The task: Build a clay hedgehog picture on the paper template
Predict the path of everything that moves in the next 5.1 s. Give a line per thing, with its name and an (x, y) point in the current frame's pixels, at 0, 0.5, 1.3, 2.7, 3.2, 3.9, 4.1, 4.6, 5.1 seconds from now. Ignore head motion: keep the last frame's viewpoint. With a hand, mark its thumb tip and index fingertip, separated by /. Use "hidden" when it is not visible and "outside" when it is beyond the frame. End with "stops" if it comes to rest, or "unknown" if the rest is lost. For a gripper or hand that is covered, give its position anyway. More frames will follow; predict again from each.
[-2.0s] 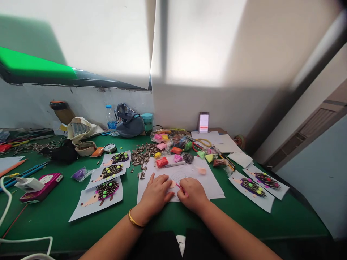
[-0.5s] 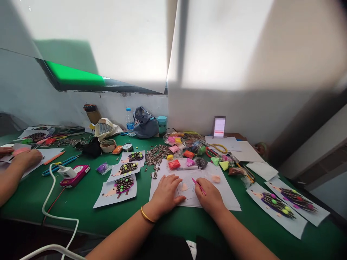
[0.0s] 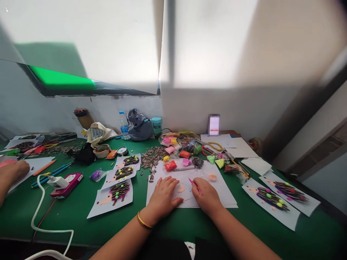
left hand: (180, 200)/(180, 182) (179, 198)/(179, 180) (179, 197)/(179, 181) (179, 198)/(179, 181) (179, 198)/(180, 181) (176, 192)/(178, 181) (176, 192)/(179, 182) (178, 194)/(180, 182) (148, 165)/(145, 161)

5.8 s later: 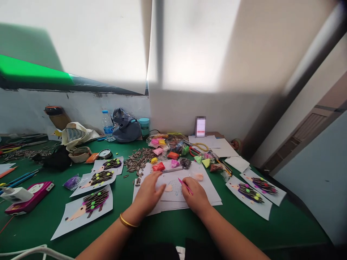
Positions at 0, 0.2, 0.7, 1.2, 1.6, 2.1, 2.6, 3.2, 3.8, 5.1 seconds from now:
hedgehog paper template with peach clay: (173, 186) (173, 187) (174, 189) (175, 191) (175, 191) (175, 192) (175, 192) (175, 192) (175, 194) (174, 199)
left hand: (162, 184)/(161, 173) (172, 199)/(169, 180) (172, 198)/(169, 179) (170, 199)/(169, 178) (170, 200)/(169, 177) (170, 200)/(170, 178) (171, 200)/(169, 178) (171, 200)/(170, 178) (165, 194)/(167, 177) (171, 204)/(170, 180)
right hand: (184, 184)/(183, 187) (184, 185)/(182, 187) (183, 182)/(181, 182) (182, 187)/(176, 185) (183, 188)/(176, 186) (183, 188)/(177, 186) (183, 188)/(176, 186) (184, 188)/(177, 186) (186, 187)/(181, 184) (184, 187)/(178, 186)

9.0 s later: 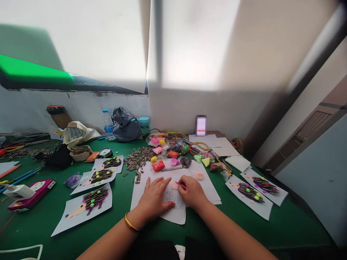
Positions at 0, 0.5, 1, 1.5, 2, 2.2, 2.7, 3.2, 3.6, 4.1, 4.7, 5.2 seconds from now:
pink clay sculpting tool: (181, 185) (179, 186) (181, 185) (185, 182) (186, 185) (185, 187) (184, 186) (184, 186) (184, 189) (183, 194) (182, 194) (179, 192)
hedgehog paper template with peach clay: (173, 199) (173, 199) (173, 199) (173, 200) (169, 195) (167, 192) (170, 189) stops
left hand: (171, 205)/(171, 179) (171, 205)/(172, 179) (172, 205)/(171, 179) (171, 206)/(172, 179) (164, 196)/(167, 175) (162, 188)/(166, 178) (172, 204)/(171, 181) (165, 203)/(170, 182) (168, 205)/(167, 188) (169, 204)/(167, 184) stops
right hand: (181, 186)/(180, 187) (180, 186)/(179, 187) (181, 185)/(179, 186) (184, 182)/(182, 182) (186, 185)/(183, 186) (184, 185)/(181, 186) (183, 185)/(179, 185) (182, 186)/(177, 185) (181, 189)/(176, 186) (182, 194)/(175, 193) stops

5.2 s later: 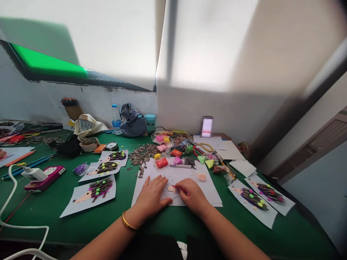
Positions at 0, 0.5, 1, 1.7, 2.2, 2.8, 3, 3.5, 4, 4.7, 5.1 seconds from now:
pink clay sculpting tool: (181, 190) (184, 190) (184, 194) (186, 190) (186, 191) (192, 190) (192, 191) stops
hedgehog paper template with peach clay: (170, 184) (170, 184) (170, 184) (171, 184) (171, 184) (171, 186) (170, 178) (181, 173) (181, 169) (180, 172) (178, 173)
left hand: (169, 200)/(169, 181) (170, 200)/(169, 181) (170, 199)/(169, 181) (170, 201)/(169, 181) (172, 201)/(175, 196) (171, 205)/(171, 187) (164, 190)/(166, 192) (166, 180)/(174, 181) (172, 172)/(175, 168) stops
right hand: (182, 190)/(174, 188) (184, 192)/(177, 190) (185, 194)/(179, 193) (185, 192)/(179, 188) (185, 191)/(179, 188) (196, 184)/(187, 179) (190, 181)/(186, 181) (189, 170)/(190, 174) (186, 173)/(181, 175) (182, 176)/(179, 179) (181, 178)/(178, 183)

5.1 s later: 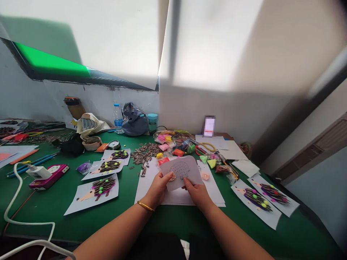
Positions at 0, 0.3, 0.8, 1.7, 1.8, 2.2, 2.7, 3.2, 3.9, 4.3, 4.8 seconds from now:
pink clay sculpting tool: (195, 193) (195, 193) (195, 193) (195, 193) (195, 193) (195, 193) (195, 193) (195, 180) (191, 188) (192, 187) (190, 192)
hedgehog paper template with peach clay: (181, 173) (180, 173) (180, 173) (185, 170) (185, 170) (182, 171) (179, 173) (168, 183) (173, 184) stops
left hand: (174, 173)/(175, 168) (174, 173)/(175, 168) (176, 174)/(178, 171) (177, 173)/(179, 170) (177, 173)/(178, 170) (175, 173)/(176, 168) (167, 168)/(167, 166) (158, 185)/(159, 173) (171, 216)/(173, 200) (174, 213)/(176, 198) (174, 213)/(177, 199)
right hand: (184, 178)/(181, 183) (183, 179)/(181, 183) (184, 178)/(182, 183) (188, 174)/(184, 180) (188, 174)/(184, 180) (185, 177)/(183, 184) (190, 173)/(188, 178) (194, 182)/(195, 176) (191, 185)/(186, 183) (188, 186)/(187, 185) (186, 191)/(186, 194)

